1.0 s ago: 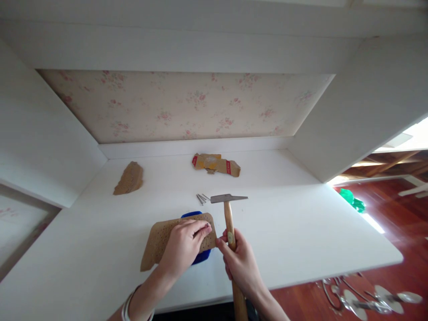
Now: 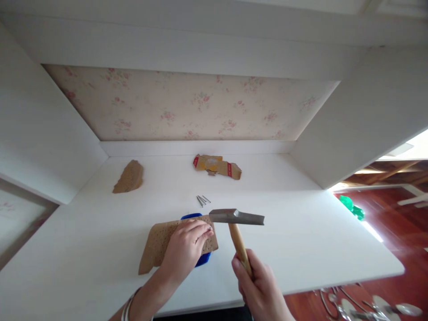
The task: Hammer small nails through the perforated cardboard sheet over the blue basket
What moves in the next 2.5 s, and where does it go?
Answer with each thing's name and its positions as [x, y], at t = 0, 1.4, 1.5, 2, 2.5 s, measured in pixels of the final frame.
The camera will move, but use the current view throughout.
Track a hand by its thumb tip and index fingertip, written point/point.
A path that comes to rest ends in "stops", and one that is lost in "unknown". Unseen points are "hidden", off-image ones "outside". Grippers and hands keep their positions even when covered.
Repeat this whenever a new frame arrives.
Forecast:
hammer with wooden handle: [237, 238] [240, 249] [239, 249] [239, 250] [234, 251]
right hand: [234, 260]/[238, 275] [236, 268]/[237, 279] [235, 269]/[236, 279] stops

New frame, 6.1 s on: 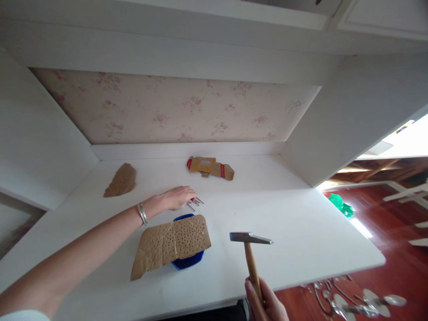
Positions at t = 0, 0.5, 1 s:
small metal nail: [194, 198] [199, 225] [204, 228]
left hand: [192, 200]/[192, 204] [202, 229]/[202, 232] [205, 231]/[205, 231]

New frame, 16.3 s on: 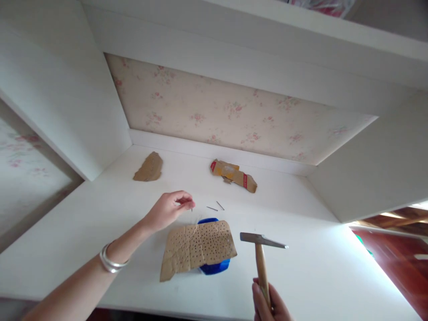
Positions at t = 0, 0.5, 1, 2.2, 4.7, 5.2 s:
hammer with wooden handle: hidden [233, 243] [222, 238] [223, 237] hidden hidden
perforated cardboard sheet: [198, 246] [194, 246] [197, 246] [201, 252] [206, 253] [207, 252]
small metal nail: [192, 208] [184, 222] [182, 219] [187, 230] [194, 233] [193, 235]
left hand: [195, 203]/[193, 206] [183, 222]/[183, 225] [184, 225]/[187, 227] [188, 233]/[189, 242] [191, 235]/[195, 246] [192, 235]/[194, 247]

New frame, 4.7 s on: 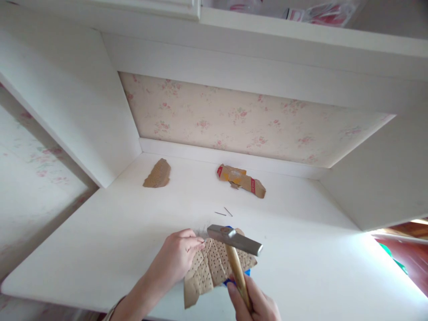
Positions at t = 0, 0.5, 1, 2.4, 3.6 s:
hammer with wooden handle: hidden hidden [260, 256] [266, 246] [265, 245]
perforated cardboard sheet: [216, 262] [217, 262] [216, 263] [224, 257] [223, 255]
small metal nail: [203, 242] [202, 243] [204, 242] [225, 228] [208, 223]
left hand: [201, 243]/[205, 255] [202, 243]/[203, 255] [202, 242]/[205, 253] [227, 232]/[227, 239] [212, 230]/[212, 236]

